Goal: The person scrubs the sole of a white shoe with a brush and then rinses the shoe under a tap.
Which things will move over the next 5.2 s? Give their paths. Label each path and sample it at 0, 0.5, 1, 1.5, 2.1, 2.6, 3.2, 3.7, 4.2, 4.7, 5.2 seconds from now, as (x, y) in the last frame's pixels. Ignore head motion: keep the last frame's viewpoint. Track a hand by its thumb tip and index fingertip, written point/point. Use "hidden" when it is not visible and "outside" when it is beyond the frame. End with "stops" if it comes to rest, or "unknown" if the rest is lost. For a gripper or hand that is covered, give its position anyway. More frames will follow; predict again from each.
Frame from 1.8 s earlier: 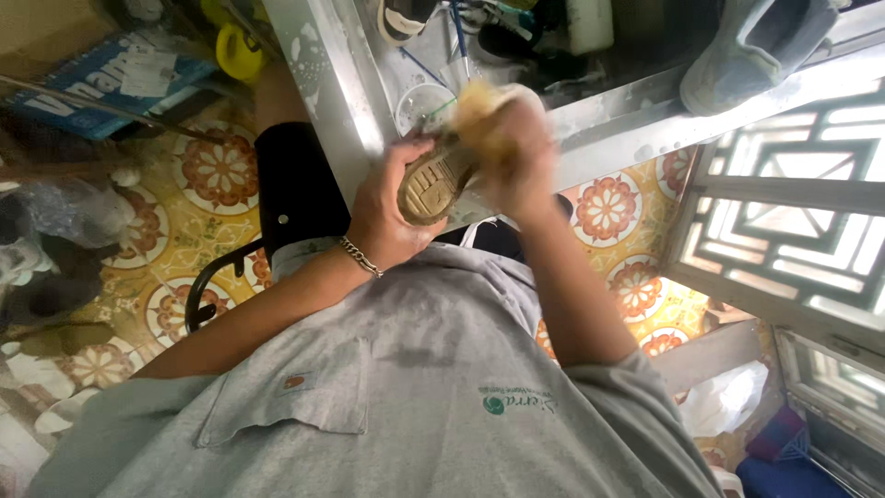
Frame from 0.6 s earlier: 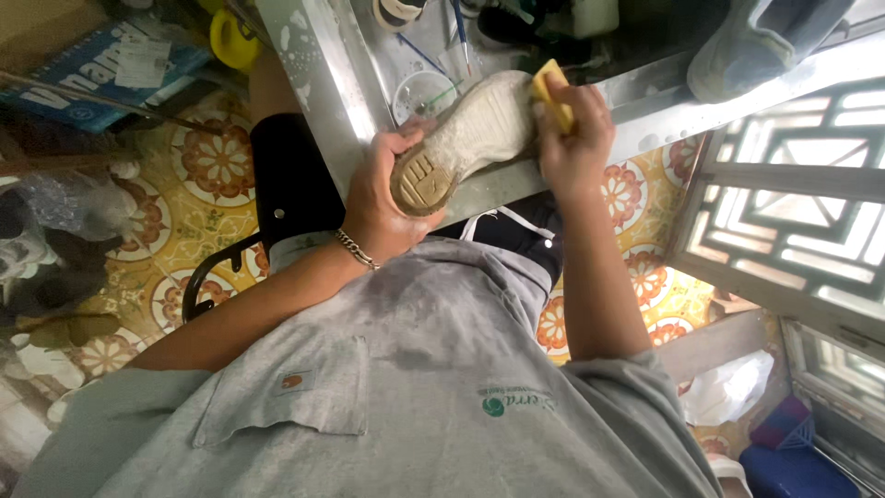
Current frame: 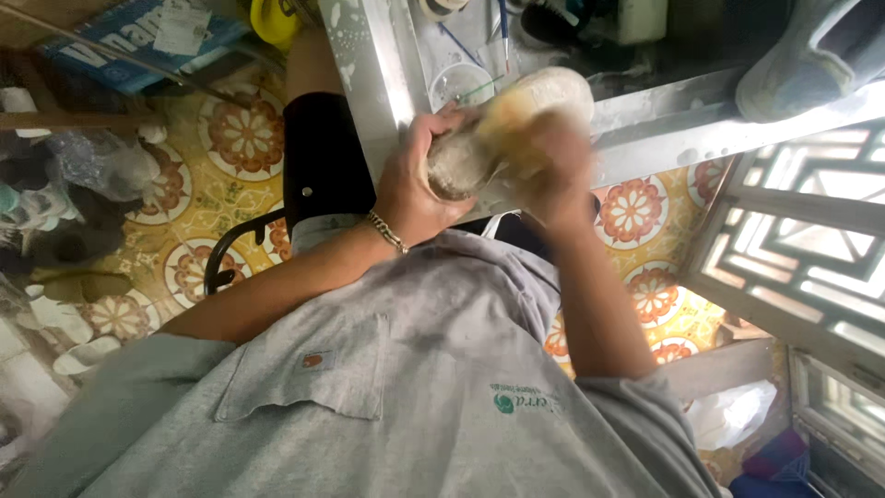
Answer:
white sneaker with black trim: (487, 138) (494, 133) (482, 142) (514, 125) (489, 138) (495, 132) (512, 109) (491, 104) (496, 77) (487, 83) (499, 99)
yellow scrub brush: (509, 122) (487, 130) (504, 106) (443, 157) (507, 130) (518, 127) (640, 82) (578, 52) (531, 78) (532, 63) (565, 44)
left hand: (480, 196)/(453, 132) (501, 190)/(463, 113) (479, 178)/(463, 115) (461, 190)/(457, 139) (484, 180)/(462, 115) (469, 174)/(451, 117) (488, 181)/(442, 132) (478, 69)/outside outside outside outside
right hand: (512, 163)/(508, 174) (522, 160)/(484, 173) (516, 152)/(499, 138) (451, 193)/(457, 179) (519, 153)/(504, 154) (518, 171)/(511, 169) (632, 91)/(636, 75) (503, 101)/outside (510, 98)/(531, 64) (509, 83)/(527, 62) (553, 79)/(557, 84)

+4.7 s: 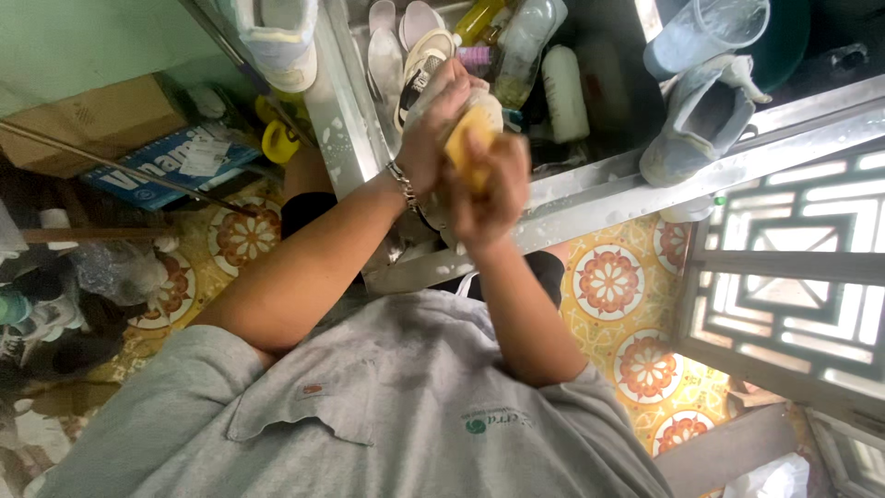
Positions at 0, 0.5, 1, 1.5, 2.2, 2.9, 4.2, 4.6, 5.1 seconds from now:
white sneaker with black trim: (445, 169) (456, 179) (462, 171) (463, 174) (443, 173) (461, 170) stops
yellow scrub brush: (470, 149) (492, 136) (510, 122) (508, 116) (463, 162) (512, 141) (493, 148) (489, 157) (505, 153)
left hand: (470, 80)/(481, 93) (471, 85)/(477, 96) (467, 79)/(482, 97) (473, 81)/(477, 100) (463, 90)/(481, 103) (452, 85)/(482, 99) (457, 83)/(466, 101) (453, 79)/(471, 97) (445, 73)/(465, 90)
right hand: (457, 164)/(465, 148) (487, 158)/(493, 163) (499, 132)/(510, 127) (497, 123)/(503, 114) (444, 174)/(458, 155) (498, 145)/(507, 134) (489, 161)/(493, 165) (480, 170)/(490, 176) (493, 158)/(504, 143)

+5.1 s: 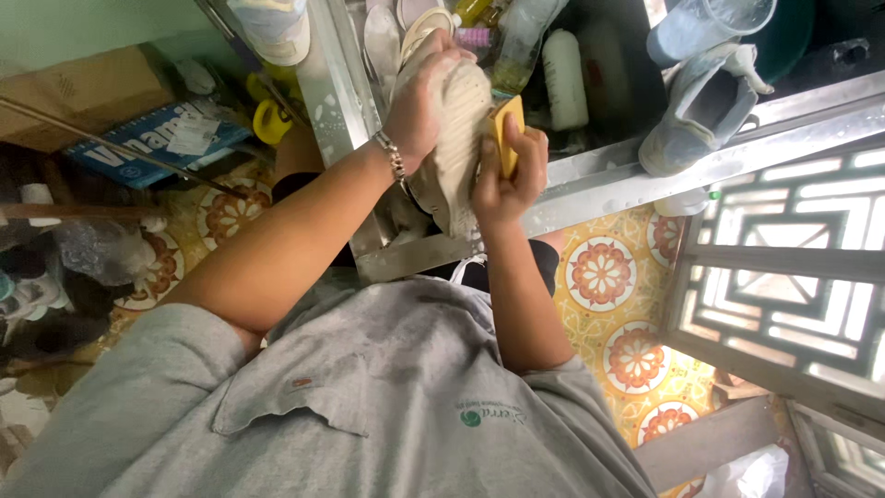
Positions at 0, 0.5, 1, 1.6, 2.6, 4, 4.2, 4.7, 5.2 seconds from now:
white sneaker with black trim: (455, 149) (447, 144) (445, 131) (443, 141) (404, 172) (385, 198) (381, 203) (396, 212) (402, 180)
yellow scrub brush: (506, 136) (487, 150) (459, 171) (475, 168) (468, 206) (460, 212) (459, 206) (499, 195) (480, 168)
left hand: (447, 50)/(466, 69) (442, 47)/(453, 70) (440, 45)/(453, 65) (432, 43)/(443, 68) (387, 153)/(362, 130) (341, 185)/(308, 172) (334, 191)/(301, 184) (364, 226)/(347, 180) (377, 243)/(370, 228)
right hand: (494, 140)/(505, 125) (483, 159)/(488, 166) (456, 187)/(457, 169) (473, 181)/(477, 180) (459, 218)/(464, 203) (447, 223)/(460, 221) (453, 221)/(464, 217) (490, 200)/(501, 193) (475, 177)/(480, 154)

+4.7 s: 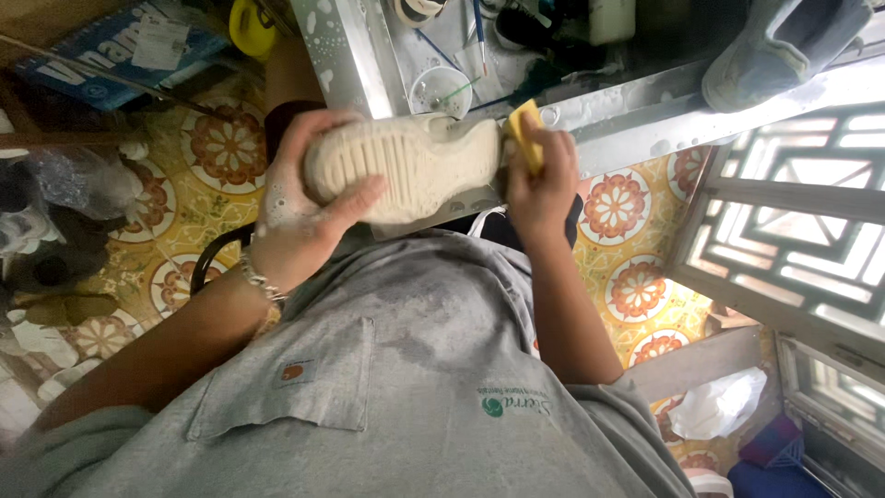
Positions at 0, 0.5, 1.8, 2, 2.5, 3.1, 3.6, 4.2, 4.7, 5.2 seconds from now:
white sneaker with black trim: (409, 166) (415, 121) (409, 120) (406, 117) (403, 144) (418, 107) (429, 108) (440, 115) (425, 114) (422, 116)
yellow scrub brush: (524, 136) (505, 103) (488, 93) (451, 105) (404, 99) (439, 137) (438, 159) (427, 180) (470, 126) (480, 112)
left hand: (373, 183)/(350, 125) (386, 195)/(378, 181) (408, 181)/(381, 167) (408, 182)/(378, 169) (406, 194)/(382, 183) (417, 167)/(389, 114) (423, 167)/(418, 110) (414, 190)/(401, 101) (417, 178)/(399, 105) (411, 183)/(393, 113)
right hand: (513, 142)/(527, 134) (499, 115)/(506, 86) (480, 100)/(483, 83) (442, 117)/(448, 109) (400, 109)/(390, 86) (430, 155)/(432, 131) (434, 180)/(438, 148) (427, 217)/(426, 179) (459, 140)/(465, 127) (475, 127)/(475, 113)

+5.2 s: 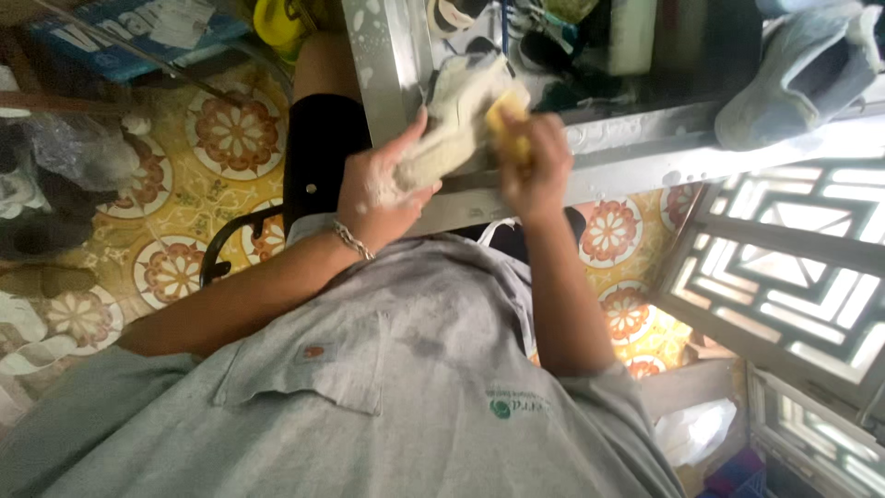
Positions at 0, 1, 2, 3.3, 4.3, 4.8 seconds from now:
white sneaker with black trim: (452, 122) (425, 136) (422, 104) (539, 130) (509, 149) (505, 145)
yellow scrub brush: (509, 125) (487, 122) hidden (598, 160) (576, 150) (586, 139)
left hand: (433, 185)/(426, 115) (408, 201)/(400, 131) (367, 152)/(371, 95) (594, 174)/(580, 111) (530, 200)/(567, 111) (529, 195)/(566, 105)
right hand: (501, 138)/(504, 125) (492, 136)/(486, 128) (476, 121)/(476, 115) (647, 137)/(607, 143) (611, 125)/(605, 160) (623, 114)/(617, 153)

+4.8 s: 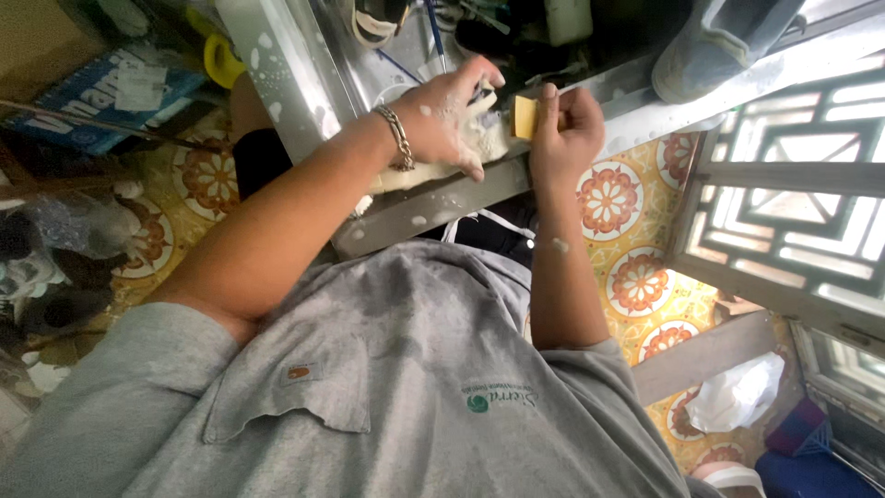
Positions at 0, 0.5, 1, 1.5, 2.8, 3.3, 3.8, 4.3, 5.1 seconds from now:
white sneaker with black trim: (442, 141) (437, 148) (441, 150) (449, 151) (447, 133) (438, 129) (455, 149) (409, 131) (400, 139)
yellow scrub brush: (521, 118) (486, 147) (487, 148) (530, 122) (516, 153) (464, 190) (556, 131) (460, 168) (451, 153)
left hand: (479, 186)/(495, 87) (489, 189)/(499, 78) (474, 168)/(498, 63) (472, 200)/(496, 58) (492, 173)/(488, 164) (476, 183)/(484, 172) (473, 190)/(473, 159) (451, 205)/(414, 183) (437, 224)/(395, 194)
right hand: (552, 84)/(557, 126) (517, 106)/(526, 141) (515, 105)/(526, 140) (561, 86)/(566, 124) (553, 103)/(556, 134) (487, 142)/(496, 165) (583, 98)/(579, 132) (488, 122)/(493, 152) (464, 112)/(487, 141)

